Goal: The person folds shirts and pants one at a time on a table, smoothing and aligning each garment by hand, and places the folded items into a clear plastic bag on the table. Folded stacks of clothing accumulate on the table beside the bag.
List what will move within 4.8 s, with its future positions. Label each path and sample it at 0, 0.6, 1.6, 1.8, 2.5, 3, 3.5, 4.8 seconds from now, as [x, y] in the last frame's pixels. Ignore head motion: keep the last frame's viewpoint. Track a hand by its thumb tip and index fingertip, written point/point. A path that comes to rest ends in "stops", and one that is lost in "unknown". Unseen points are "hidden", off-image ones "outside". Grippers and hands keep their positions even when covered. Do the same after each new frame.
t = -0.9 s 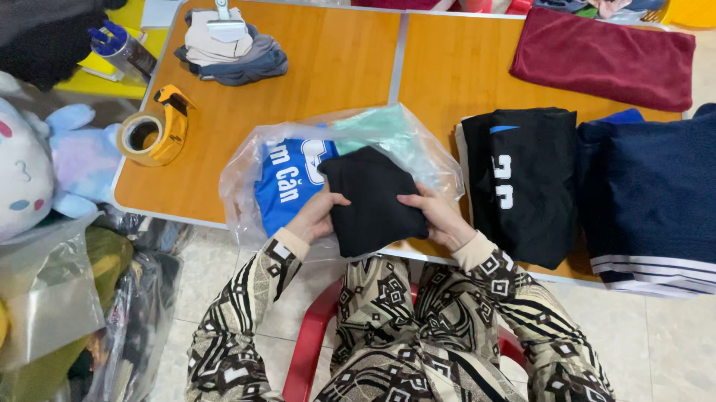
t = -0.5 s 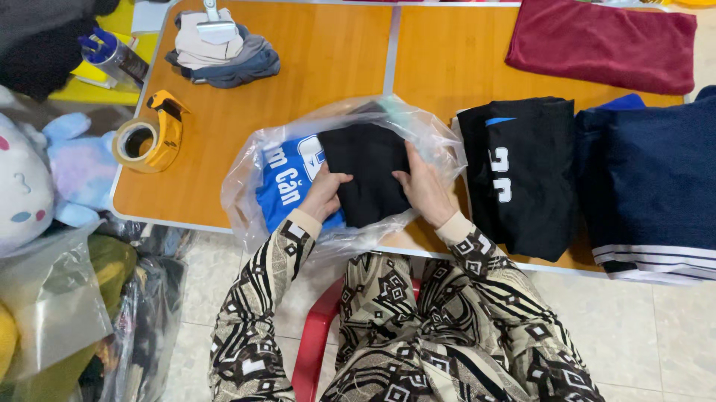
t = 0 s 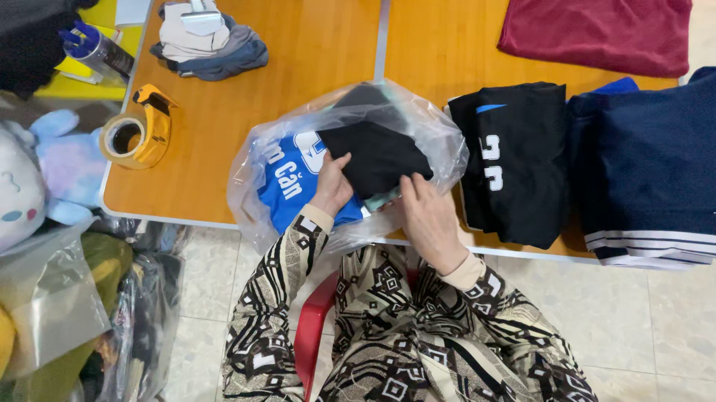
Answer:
black jersey with white number: [512, 163] [512, 163] [506, 163] [506, 164] [493, 211] [312, 201] [309, 185] [289, 185]
plain black rectangular folded garment: hidden hidden hidden hidden [501, 142] [501, 142] [501, 142] [501, 168]
left hand: [349, 152]/[340, 137] [348, 169]/[335, 149] [475, 199]/[472, 185] [486, 185]/[479, 180] [465, 213]/[471, 199] [285, 204]/[297, 191] [294, 183]/[282, 171] [445, 194]/[430, 181]
right hand: [400, 204]/[403, 176] [378, 182]/[367, 158] [541, 214]/[555, 196] [530, 211]/[536, 195] [517, 201]/[515, 178] [322, 178]/[311, 163] [312, 163]/[318, 118] [522, 208]/[517, 198]

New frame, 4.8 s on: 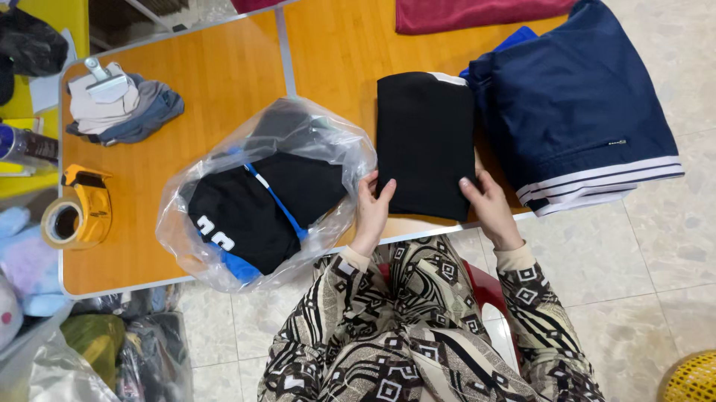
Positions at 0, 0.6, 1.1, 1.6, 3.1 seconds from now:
plain black rectangular folded garment: [424, 146] [440, 172] [317, 234] [224, 231] [206, 220]
left hand: [392, 183]/[377, 173] [413, 182]/[425, 171] [306, 260]/[325, 246] [225, 245]/[248, 233] [293, 228]/[274, 197]
right hand: [464, 177]/[460, 167] [488, 198]/[480, 168] [380, 223]/[367, 195] [295, 203]/[285, 196] [318, 200]/[301, 173]

